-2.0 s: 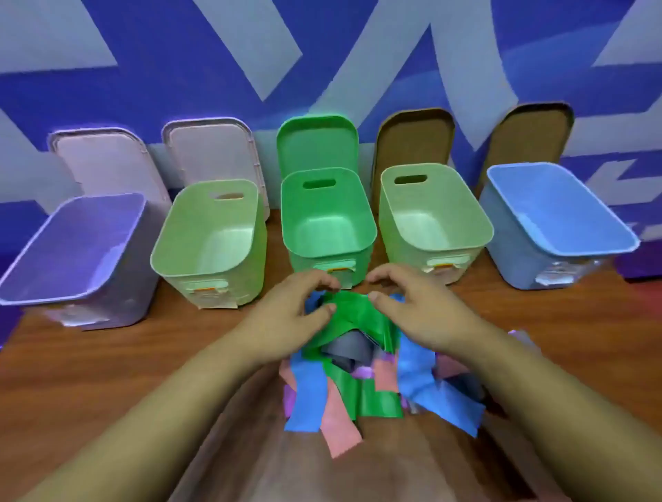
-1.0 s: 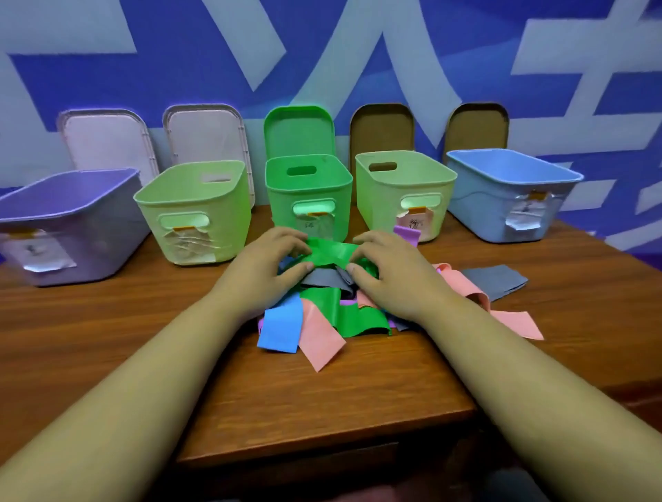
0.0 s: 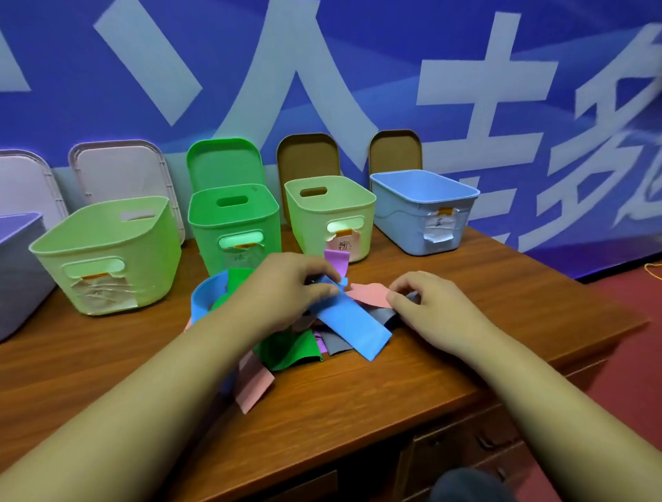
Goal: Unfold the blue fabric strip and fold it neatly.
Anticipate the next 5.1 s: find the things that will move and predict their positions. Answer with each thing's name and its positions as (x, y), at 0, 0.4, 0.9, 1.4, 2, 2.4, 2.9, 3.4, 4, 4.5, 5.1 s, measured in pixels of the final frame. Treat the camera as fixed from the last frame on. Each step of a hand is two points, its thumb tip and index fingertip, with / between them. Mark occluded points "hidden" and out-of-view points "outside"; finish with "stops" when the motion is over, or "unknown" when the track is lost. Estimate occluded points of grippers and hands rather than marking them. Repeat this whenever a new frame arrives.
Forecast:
blue fabric strip: (341, 311) (329, 258) (346, 234) (421, 231) (498, 263) (500, 301) (514, 311) (512, 304) (503, 285) (490, 285) (453, 316)
left hand: (336, 285)/(339, 278) (323, 232)/(324, 229) (340, 237)/(315, 248) (369, 248)/(357, 256) (435, 221)/(435, 218) (453, 232)/(450, 231) (469, 238)/(462, 241) (499, 232)/(499, 235) (462, 210)/(479, 221) (452, 213)/(453, 226) (434, 268)/(393, 273)
right hand: (388, 292)/(386, 294) (351, 267)/(350, 264) (390, 209)/(389, 219) (523, 209)/(517, 223) (581, 301)/(592, 314) (578, 332)/(591, 346) (589, 339)/(599, 353) (519, 274)/(526, 268) (479, 235)/(500, 246) (473, 224)/(486, 246) (478, 287)/(499, 316)

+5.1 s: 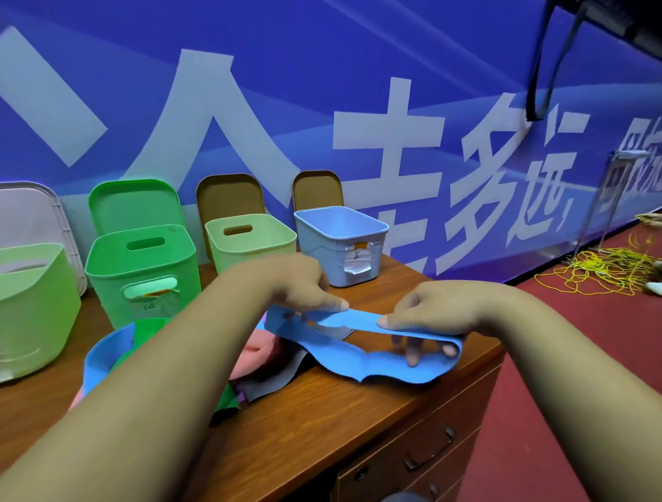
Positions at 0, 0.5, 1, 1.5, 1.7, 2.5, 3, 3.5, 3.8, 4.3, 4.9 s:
blue fabric strip: (364, 347) (394, 303) (377, 291) (392, 252) (396, 270) (406, 315) (405, 335) (403, 321) (433, 333) stops
left hand: (345, 303)/(310, 311) (355, 237)/(353, 257) (369, 199)/(369, 200) (402, 163)/(404, 163) (395, 163)/(396, 163) (368, 237)/(370, 240) (369, 280)/(369, 282) (365, 270)/(365, 281) (294, 289)/(295, 295) (240, 316)/(240, 312) (230, 299)/(231, 299)
right hand: (379, 320)/(401, 343) (380, 262)/(362, 256) (390, 253)/(385, 264) (409, 246)/(401, 238) (412, 256)/(399, 273) (443, 318)/(452, 335) (449, 335)/(453, 335) (426, 326)/(434, 329) (362, 320)/(360, 329) (278, 323)/(272, 330) (279, 329)/(269, 334)

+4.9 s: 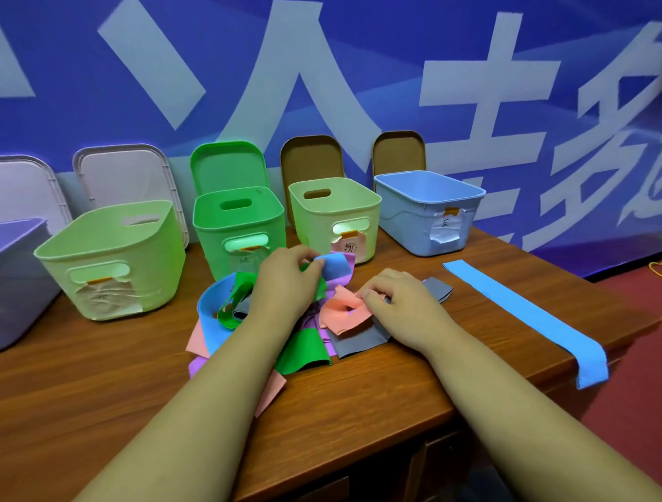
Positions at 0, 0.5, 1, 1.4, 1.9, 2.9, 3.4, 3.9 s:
blue fabric strip: (331, 267) (350, 263) (361, 269) (365, 271) (362, 270) (358, 180) (359, 190) (368, 239)
left hand: (319, 258)/(319, 258) (335, 251)/(330, 275) (346, 281)/(355, 272) (348, 289)/(359, 277) (348, 281)/(357, 275) (331, 142)/(325, 137) (303, 208)/(322, 204) (372, 228)/(346, 243)
right hand: (366, 291)/(355, 295) (354, 285)/(359, 290) (355, 285)/(356, 287) (359, 283)/(357, 290) (355, 287)/(358, 292) (419, 159)/(416, 156) (413, 191)/(415, 195) (415, 186)/(418, 196)

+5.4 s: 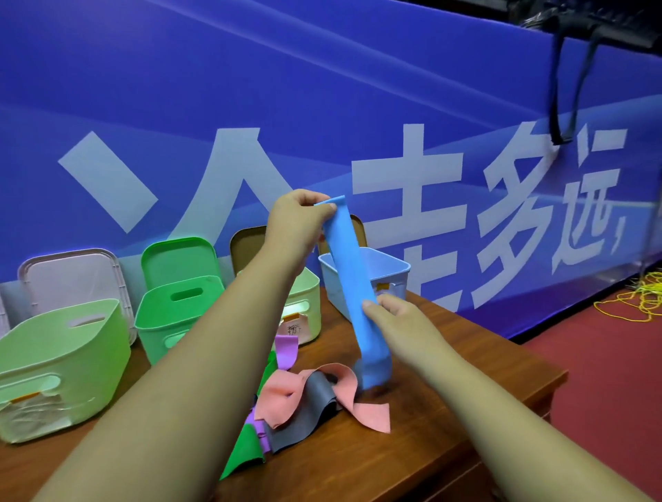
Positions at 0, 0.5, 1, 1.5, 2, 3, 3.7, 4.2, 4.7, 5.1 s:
blue fabric strip: (357, 292) (436, 340) (453, 373) (454, 377) (438, 363) (396, 370) stops
blue fabric strip: (146, 488) (146, 488) (146, 488) (146, 488) (146, 488) (141, 459) (146, 462) (132, 459) (106, 467) (120, 473)
left hand: (329, 207)/(330, 204) (370, 290)/(368, 291) (395, 321)/(386, 323) (395, 328)/(384, 329) (370, 317)/(364, 328) (158, 388)/(161, 384) (140, 407)/(140, 399) (127, 384)/(138, 389) (167, 361)/(178, 362) (189, 375)/(204, 363)
right hand: (367, 302)/(379, 325) (462, 348)/(473, 366) (479, 378)/(487, 382) (476, 378)/(483, 378) (443, 368)/(457, 371) (198, 391)/(208, 374) (195, 403)/(208, 391) (202, 395)/(206, 388) (203, 376)/(206, 385) (207, 378)/(199, 378)

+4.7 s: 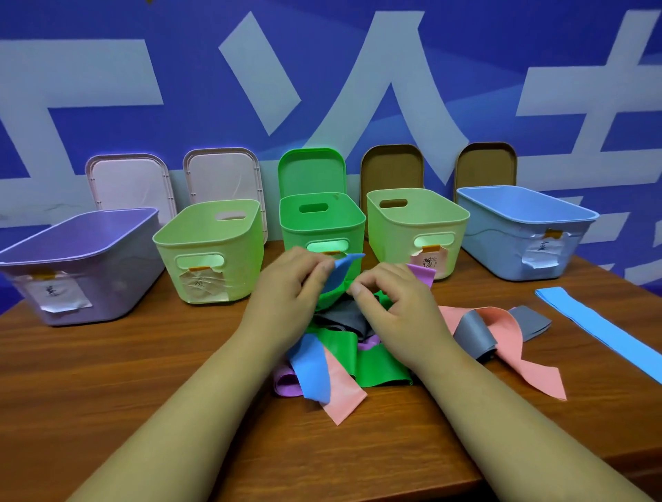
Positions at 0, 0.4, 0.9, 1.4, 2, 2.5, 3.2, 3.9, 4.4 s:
blue fabric strip: (308, 347) (314, 356) (314, 357) (332, 317) (335, 307) (338, 306) (354, 326) (360, 333) (409, 249)
left hand: (325, 263)/(332, 267) (343, 281)/(358, 274) (346, 284)/(362, 275) (334, 286)/(347, 278) (318, 270)/(337, 251) (332, 263)/(338, 252) (341, 299)/(348, 308) (376, 266)/(382, 262) (417, 131)/(430, 125)
right hand: (358, 286)/(358, 296) (359, 289)/(352, 287) (363, 291)/(353, 284) (367, 299)/(367, 310) (356, 313)/(366, 318) (388, 287)/(378, 277) (411, 271)/(394, 247) (399, 272)/(381, 259) (425, 230)/(393, 238)

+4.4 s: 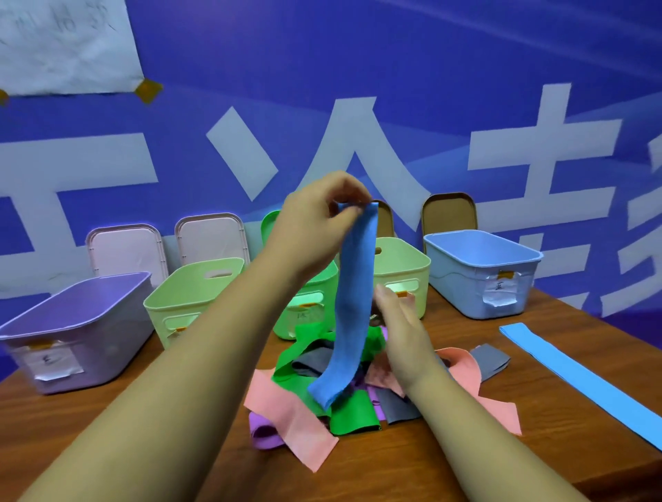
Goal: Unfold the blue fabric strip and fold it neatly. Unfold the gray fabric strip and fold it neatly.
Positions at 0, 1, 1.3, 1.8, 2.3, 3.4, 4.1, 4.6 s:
blue fabric strip: (354, 305) (593, 333) (621, 370) (622, 390) (620, 388) (538, 383) stops
left hand: (357, 207)/(366, 202) (493, 248)/(498, 242) (511, 294)/(518, 296) (515, 315)/(519, 316) (521, 314)/(504, 313) (284, 340)/(289, 336) (285, 346)/(289, 349) (285, 345)/(279, 331)
right hand: (376, 284)/(354, 291) (595, 351)/(623, 388) (643, 381)/(658, 403) (643, 397)/(650, 405) (645, 397)/(657, 402) (339, 339)/(340, 345) (324, 364)/(320, 361) (336, 356)/(330, 358)

